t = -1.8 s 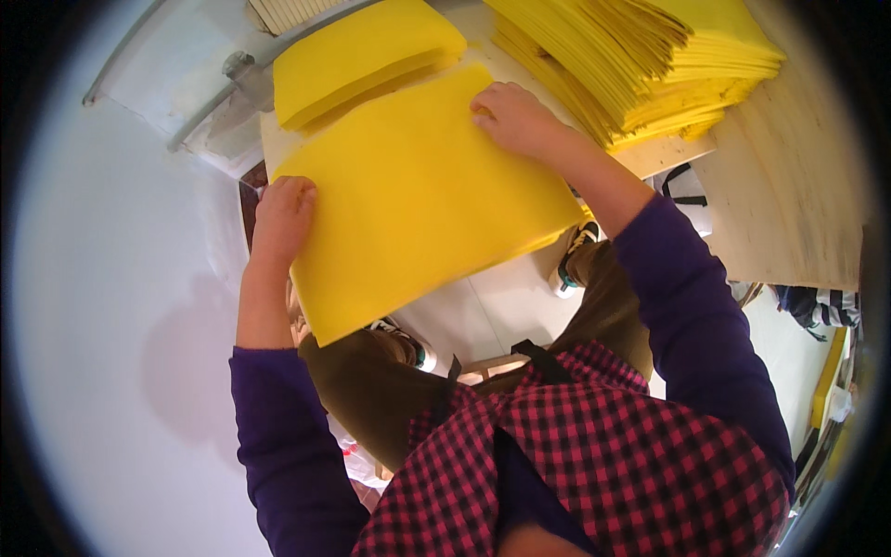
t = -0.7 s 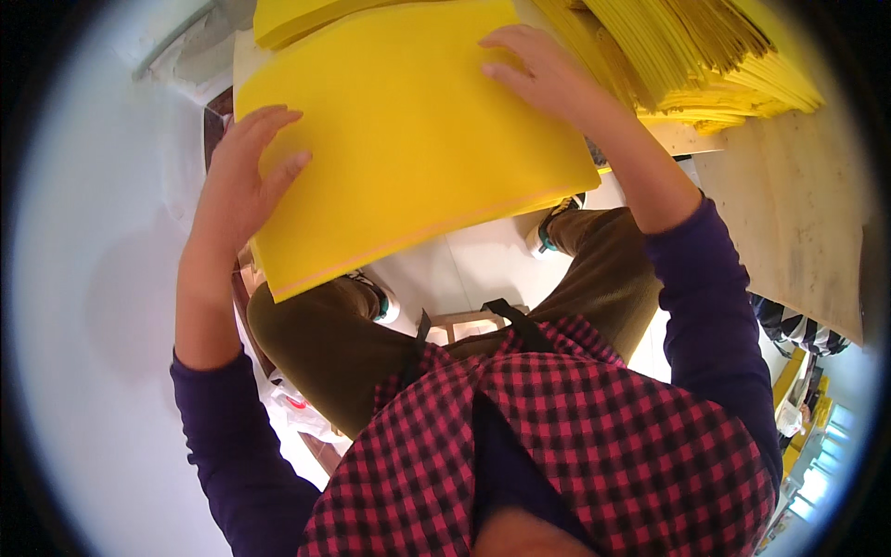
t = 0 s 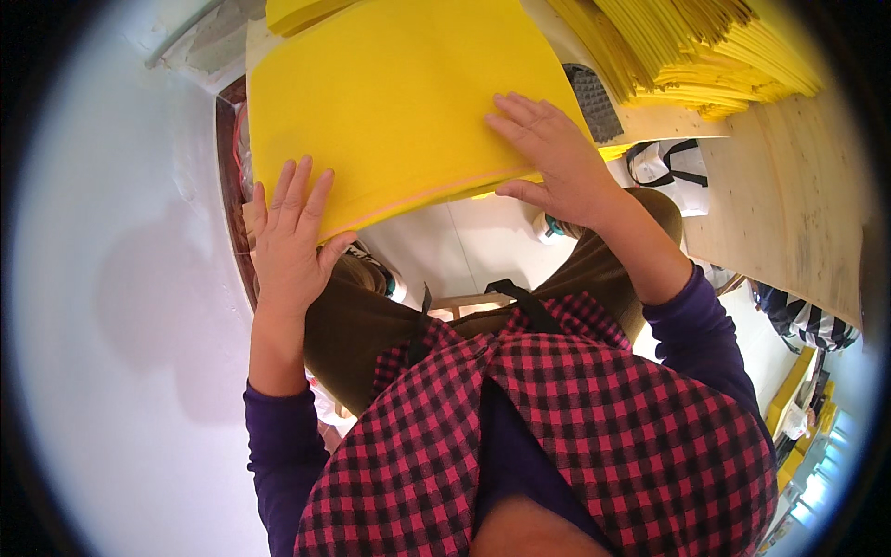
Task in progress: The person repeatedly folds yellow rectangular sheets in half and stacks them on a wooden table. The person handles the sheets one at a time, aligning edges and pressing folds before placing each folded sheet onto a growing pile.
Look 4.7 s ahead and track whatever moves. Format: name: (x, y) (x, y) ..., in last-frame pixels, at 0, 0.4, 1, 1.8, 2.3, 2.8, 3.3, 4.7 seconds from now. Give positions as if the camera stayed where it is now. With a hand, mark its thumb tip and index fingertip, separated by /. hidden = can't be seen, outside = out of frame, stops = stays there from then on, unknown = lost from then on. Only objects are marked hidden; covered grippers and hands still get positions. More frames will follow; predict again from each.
bunch of yellow sheets with a pink stripe: (406, 109) (405, 107) (406, 98) (409, 98) (411, 100) (411, 97) (411, 90) (414, 80)
left hand: (354, 230)/(326, 170) (352, 228)/(323, 164) (363, 209)/(344, 154) (344, 221)/(320, 180) (279, 142)/(280, 135) (279, 107)/(279, 101) (278, 101)/(280, 97) (271, 110)/(275, 104)
right hand: (504, 180)/(493, 114) (492, 185)/(485, 118) (486, 171)/(483, 115) (512, 161)/(515, 111) (513, 64)/(513, 59) (503, 37)/(504, 31) (500, 30)/(503, 34) (511, 32)/(509, 32)

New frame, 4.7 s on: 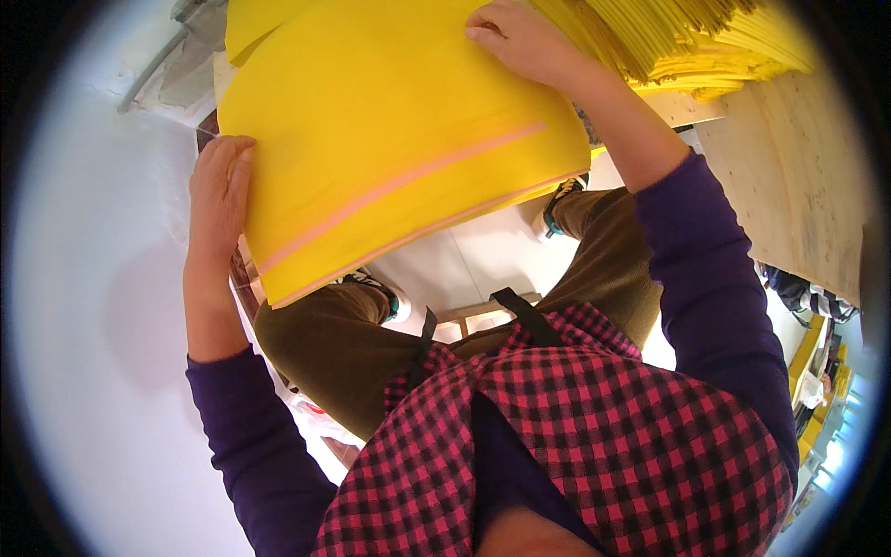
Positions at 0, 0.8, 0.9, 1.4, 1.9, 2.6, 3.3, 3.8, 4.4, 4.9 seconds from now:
bunch of yellow sheets with a pink stripe: (387, 103) (397, 98) (398, 94) (398, 95) (395, 95) (403, 93) (395, 98) (397, 99) (401, 101) (392, 105)
left hand: (242, 156)/(246, 148) (279, 230)/(267, 192) (278, 232)/(267, 195) (282, 237)/(268, 199) (285, 239)/(271, 202) (284, 240)/(272, 206) unknown
right hand: (486, 35)/(484, 34) (580, 89)/(566, 73) (576, 98)/(565, 80) (542, 121)/(536, 88) (544, 131)/(541, 98) (556, 118)/(546, 82) (553, 106)/(549, 93) (562, 108)/(555, 92) (567, 106)/(568, 97) (567, 111)/(567, 102)

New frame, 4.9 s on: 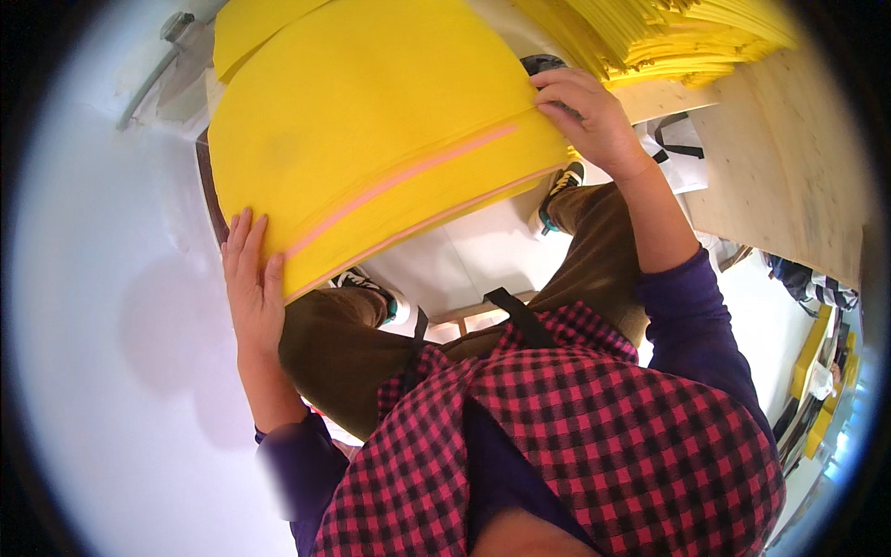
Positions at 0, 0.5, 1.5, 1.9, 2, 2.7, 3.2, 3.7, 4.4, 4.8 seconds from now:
bunch of yellow sheets with a pink stripe: (366, 114) (366, 117) (360, 123) (387, 101) (393, 95) (382, 102) (405, 92) stops
left hand: (274, 251)/(263, 218) (267, 252)/(253, 218) (273, 249)/(268, 214) (345, 185)/(343, 134) (319, 186)/(312, 136) (224, 231)/(221, 209) (294, 142)/(290, 105) (462, 128)/(458, 88) (468, 143)/(461, 93) (472, 148)/(462, 95)
right hand: (544, 106)/(543, 97) (552, 102)/(545, 89) (563, 100)/(552, 84) (587, 88)/(537, 77) (592, 84)/(538, 71) (573, 97)/(518, 74) (539, 125)/(529, 81) (521, 142)/(515, 90) (532, 144)/(512, 95) (526, 132)/(513, 84)

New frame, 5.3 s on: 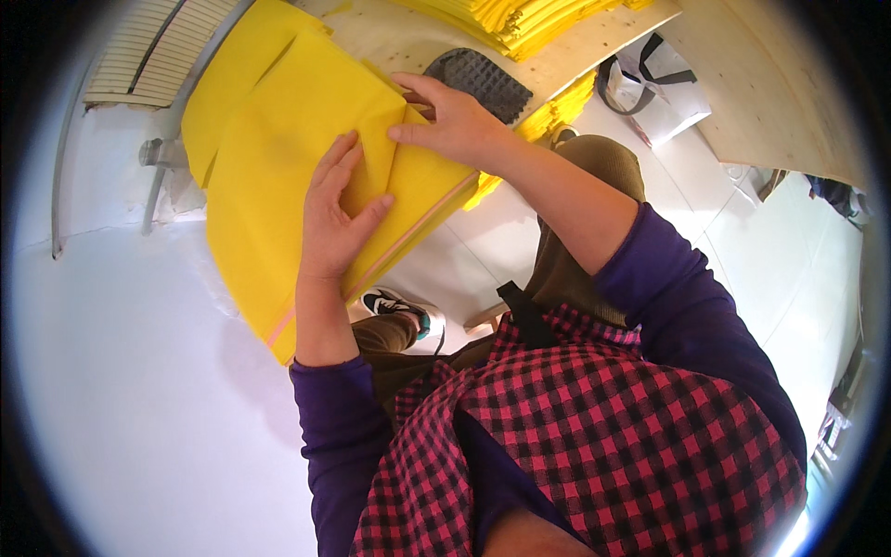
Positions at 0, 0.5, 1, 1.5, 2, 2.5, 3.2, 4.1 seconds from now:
left hand: (389, 197)/(365, 147) (378, 193)/(363, 149) (378, 190)/(363, 148) (378, 190)/(363, 148) (382, 191)/(366, 148) (391, 199)/(369, 148) (360, 192)/(367, 163) (366, 194)/(365, 160)
right hand: (390, 135)/(398, 80) (473, 103)/(477, 91) (478, 98)/(474, 93) (445, 156)/(439, 141) (428, 136)/(428, 134) (411, 126)/(413, 122) (450, 163)/(437, 145) (431, 144)/(434, 141)

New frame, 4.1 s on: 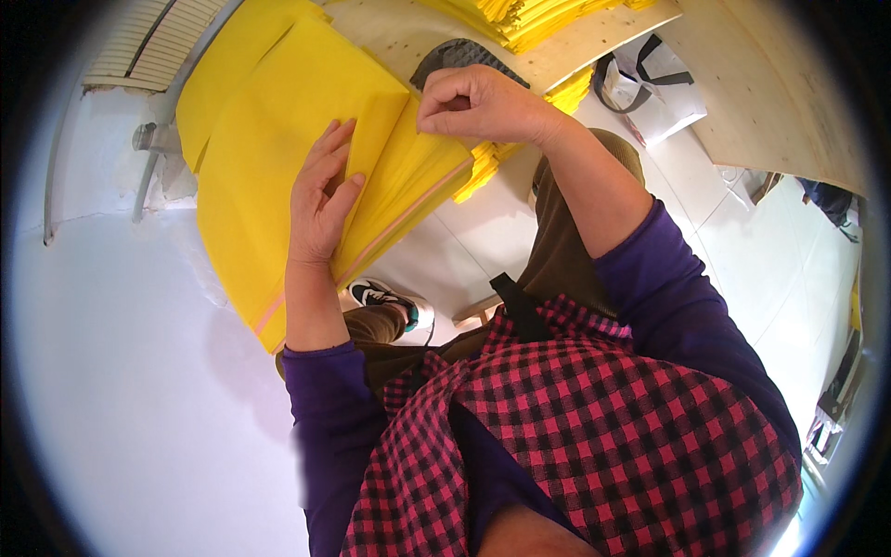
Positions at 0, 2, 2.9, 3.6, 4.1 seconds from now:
right hand: (427, 130)/(430, 127) (419, 125)/(421, 121) (395, 112)/(400, 109) (369, 101)/(378, 97) (375, 104)/(375, 96)

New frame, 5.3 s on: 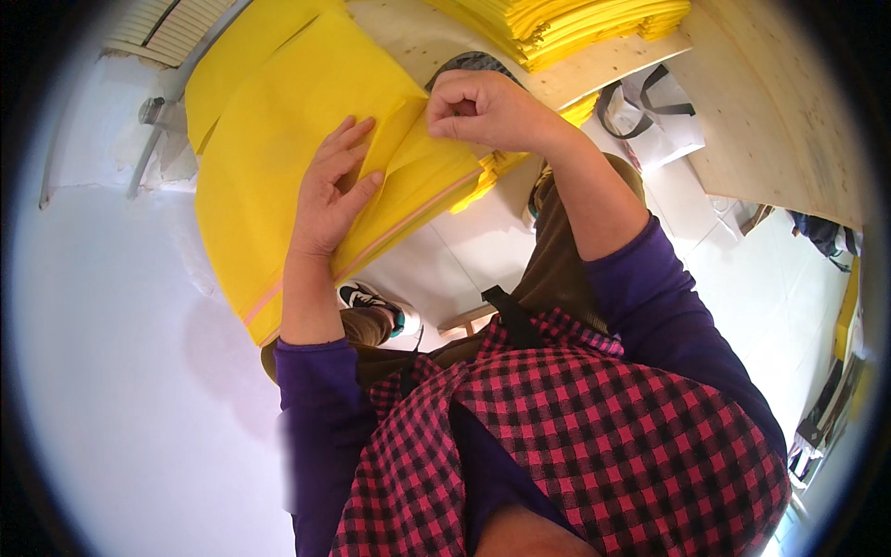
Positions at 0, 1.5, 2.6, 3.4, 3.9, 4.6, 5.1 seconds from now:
bunch of yellow sheets with a pink stripe: (301, 153) (302, 163) (288, 191) (297, 185) (288, 177) (299, 177) (303, 171)
left hand: (381, 176)/(378, 146) (299, 261)/(292, 214) (255, 309)/(224, 286) (252, 314)/(240, 289) (237, 309)/(235, 291) (219, 289)/(224, 277) (229, 282)/(227, 276)
right hand: (435, 132)/(441, 126) (413, 128)/(404, 113) (428, 126)/(395, 81) (440, 131)/(414, 113) (446, 116)/(423, 110) (419, 94)/(425, 91) (423, 104)/(429, 69)

